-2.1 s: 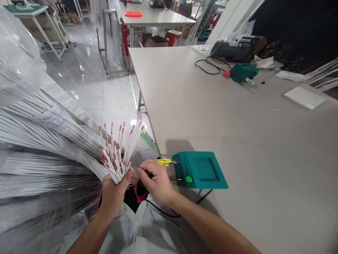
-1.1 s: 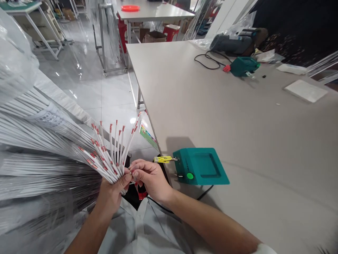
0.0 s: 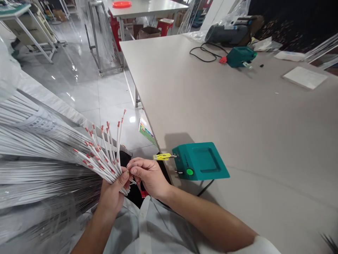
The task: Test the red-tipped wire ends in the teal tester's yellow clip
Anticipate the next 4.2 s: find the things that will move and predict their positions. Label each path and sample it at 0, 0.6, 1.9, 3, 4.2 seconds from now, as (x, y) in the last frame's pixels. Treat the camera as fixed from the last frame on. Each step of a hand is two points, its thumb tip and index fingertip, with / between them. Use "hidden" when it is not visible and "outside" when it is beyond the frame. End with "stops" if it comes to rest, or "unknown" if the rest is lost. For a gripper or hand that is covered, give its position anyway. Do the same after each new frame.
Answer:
bundle of red-tipped white wires: (110, 163) (115, 165) (116, 166) (132, 162) (145, 149)
left hand: (127, 172)/(126, 172) (132, 172)/(133, 173) (133, 176)/(133, 175) (143, 173)/(140, 176) (155, 164)/(152, 164)
right hand: (130, 170)/(129, 170) (137, 168)/(133, 170) (134, 174)/(131, 170) (150, 171)/(151, 174) (172, 157)/(170, 161)

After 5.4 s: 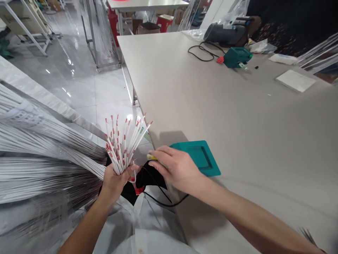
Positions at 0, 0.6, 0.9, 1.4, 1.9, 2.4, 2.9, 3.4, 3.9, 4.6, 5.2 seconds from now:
bundle of red-tipped white wires: (120, 153) (114, 160) (111, 156) (102, 159) (106, 162) (113, 163) (121, 163) (118, 159) (116, 161) (103, 163) (106, 162)
left hand: (135, 166)/(133, 165) (129, 174)/(129, 175) (125, 165)/(124, 162) (121, 164)/(124, 168) (123, 165)/(123, 177) (128, 166)/(127, 168) (131, 173)/(129, 181) (129, 171)/(127, 179) (129, 170)/(128, 172) (124, 172)/(124, 173) (125, 171)/(126, 171)
right hand: (151, 162)/(147, 154) (130, 168)/(131, 172) (136, 165)/(132, 155) (134, 161)/(133, 167) (138, 162)/(135, 167) (134, 167)/(126, 168) (135, 169)/(136, 176) (135, 175)/(128, 178) (135, 166)/(131, 163) (124, 171)/(124, 171) (128, 167)/(126, 170)

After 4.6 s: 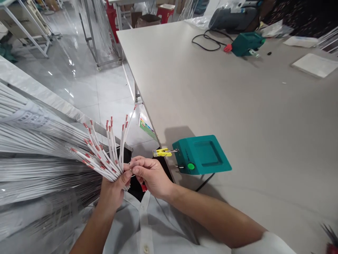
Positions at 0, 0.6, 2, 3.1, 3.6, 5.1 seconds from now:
bundle of red-tipped white wires: (110, 161) (113, 161) (112, 159) (123, 164) (129, 161) (144, 142)
left hand: (131, 170)/(131, 171) (132, 168)/(133, 169) (130, 166)/(131, 166) (137, 175)/(136, 177) (141, 173)/(140, 177) (157, 156)/(154, 150)
right hand: (132, 169)/(131, 169) (135, 165)/(133, 168) (137, 163)/(136, 169) (140, 174)/(143, 181) (144, 168)/(141, 174) (169, 151)/(171, 153)

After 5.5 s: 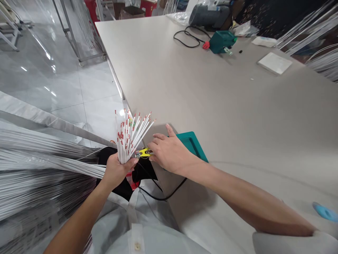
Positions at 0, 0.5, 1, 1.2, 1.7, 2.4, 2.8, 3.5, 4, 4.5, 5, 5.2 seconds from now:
bundle of red-tipped white wires: (127, 145) (124, 146) (113, 152) (108, 160) (107, 162) (101, 160) (73, 169) (91, 161) (102, 160) (9, 200) outside outside
left hand: (138, 159)/(137, 154) (136, 161)/(134, 154) (130, 164)/(128, 162) (126, 168)/(124, 171) (123, 174)/(121, 175) (117, 168)/(115, 173) (97, 172)/(100, 175) (109, 171)/(107, 168) (112, 173)/(114, 170) (51, 206)/(56, 202) (19, 232)/(31, 224) (12, 238)/(27, 229)
right hand: (150, 156)/(152, 150) (149, 161)/(146, 146) (143, 164)/(136, 158) (128, 171)/(124, 167) (125, 168)/(123, 171) (120, 176)/(118, 171) (151, 146)/(150, 143) (116, 177)/(110, 172) (109, 172)/(111, 175) (110, 183)/(103, 176) (97, 194)/(93, 188) (122, 178)/(121, 181)

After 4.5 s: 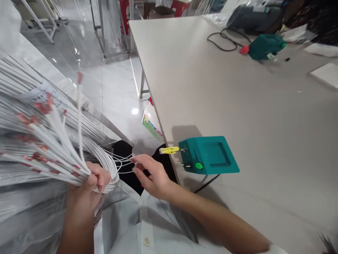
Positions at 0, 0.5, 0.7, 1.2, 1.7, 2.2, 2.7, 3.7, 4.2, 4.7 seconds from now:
bundle of red-tipped white wires: (66, 161) (43, 172) (40, 172) (113, 148) (115, 144) (125, 144) (128, 148) (112, 150) (116, 149) (108, 148)
left hand: (95, 174)/(97, 172) (76, 188)/(80, 185) (72, 190)/(78, 187) (132, 161)/(130, 160) (134, 152)/(135, 154) (141, 153)/(140, 153) (142, 158)/(140, 162) (129, 162)/(127, 161) (133, 160)/(131, 162) (126, 161)/(126, 164)
right hand: (136, 168)/(131, 161) (119, 178)/(115, 171) (141, 169)/(140, 172) (146, 164)/(136, 160) (148, 152)/(147, 158) (148, 154)/(141, 154) (145, 149)/(142, 156) (134, 160)/(132, 162) (136, 154)/(131, 159) (139, 154)/(131, 153)

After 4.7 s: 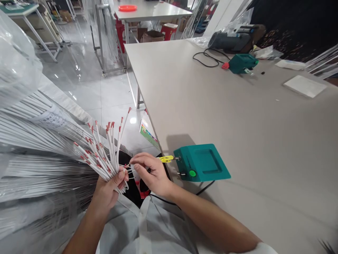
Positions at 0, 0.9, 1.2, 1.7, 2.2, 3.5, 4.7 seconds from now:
bundle of red-tipped white wires: (107, 160) (110, 159) (115, 160) (120, 161) (131, 161) (149, 151) (127, 157)
left hand: (124, 171)/(124, 175) (128, 168)/(128, 169) (131, 169)/(132, 169) (134, 169)/(134, 175) (142, 173)/(137, 181) (161, 164)/(157, 169) (141, 170)/(141, 168)
right hand: (135, 165)/(129, 164) (141, 170)/(141, 173) (139, 165)/(134, 167) (146, 169)/(146, 174) (145, 172)/(146, 174) (175, 160)/(173, 161) (149, 169)/(144, 169)

